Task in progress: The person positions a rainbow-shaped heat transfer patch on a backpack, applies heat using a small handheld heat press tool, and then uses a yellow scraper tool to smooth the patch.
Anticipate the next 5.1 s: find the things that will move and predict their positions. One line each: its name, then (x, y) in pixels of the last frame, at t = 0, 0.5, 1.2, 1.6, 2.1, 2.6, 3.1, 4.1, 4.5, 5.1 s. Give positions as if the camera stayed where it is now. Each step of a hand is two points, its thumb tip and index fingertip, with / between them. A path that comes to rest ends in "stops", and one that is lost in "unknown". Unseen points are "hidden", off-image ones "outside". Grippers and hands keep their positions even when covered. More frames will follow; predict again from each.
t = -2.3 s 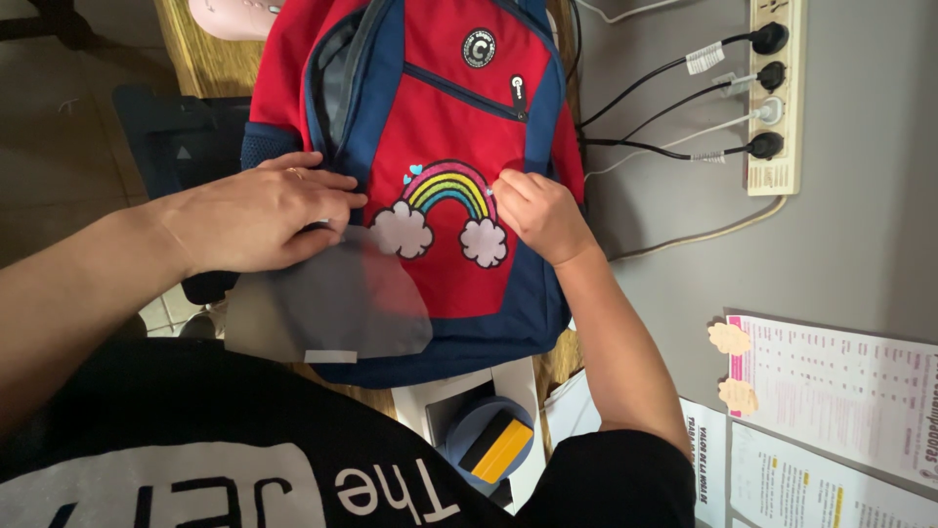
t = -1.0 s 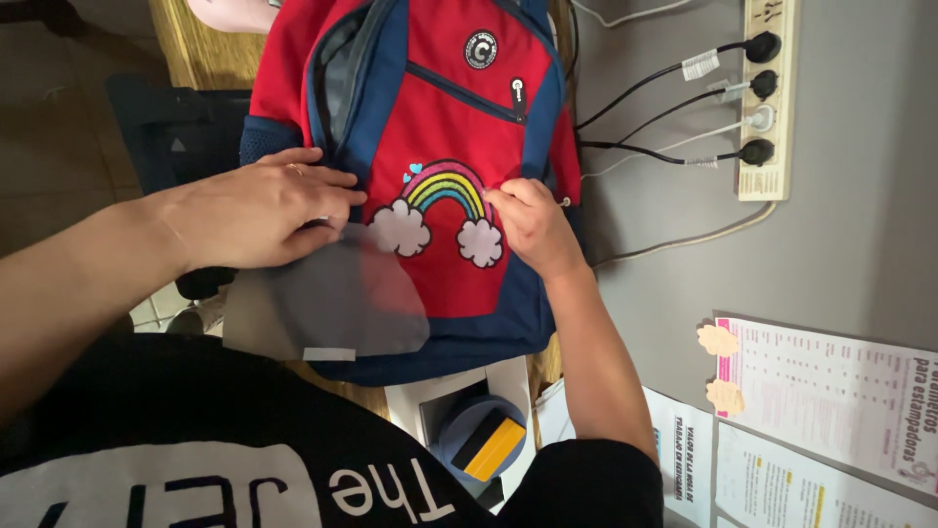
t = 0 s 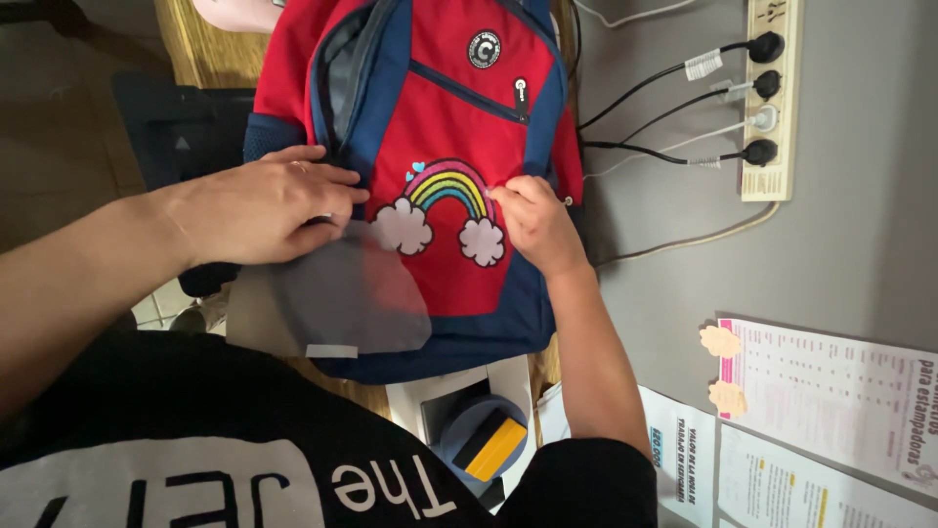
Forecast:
right hand: (504, 197)/(488, 193) (502, 197)/(485, 193) (505, 199)/(491, 195) (496, 193)/(490, 184) (496, 198)/(496, 185) (493, 201)/(493, 192) (493, 203)/(496, 198) (500, 206)/(501, 207) (504, 201)/(503, 204) (496, 208)/(497, 215)

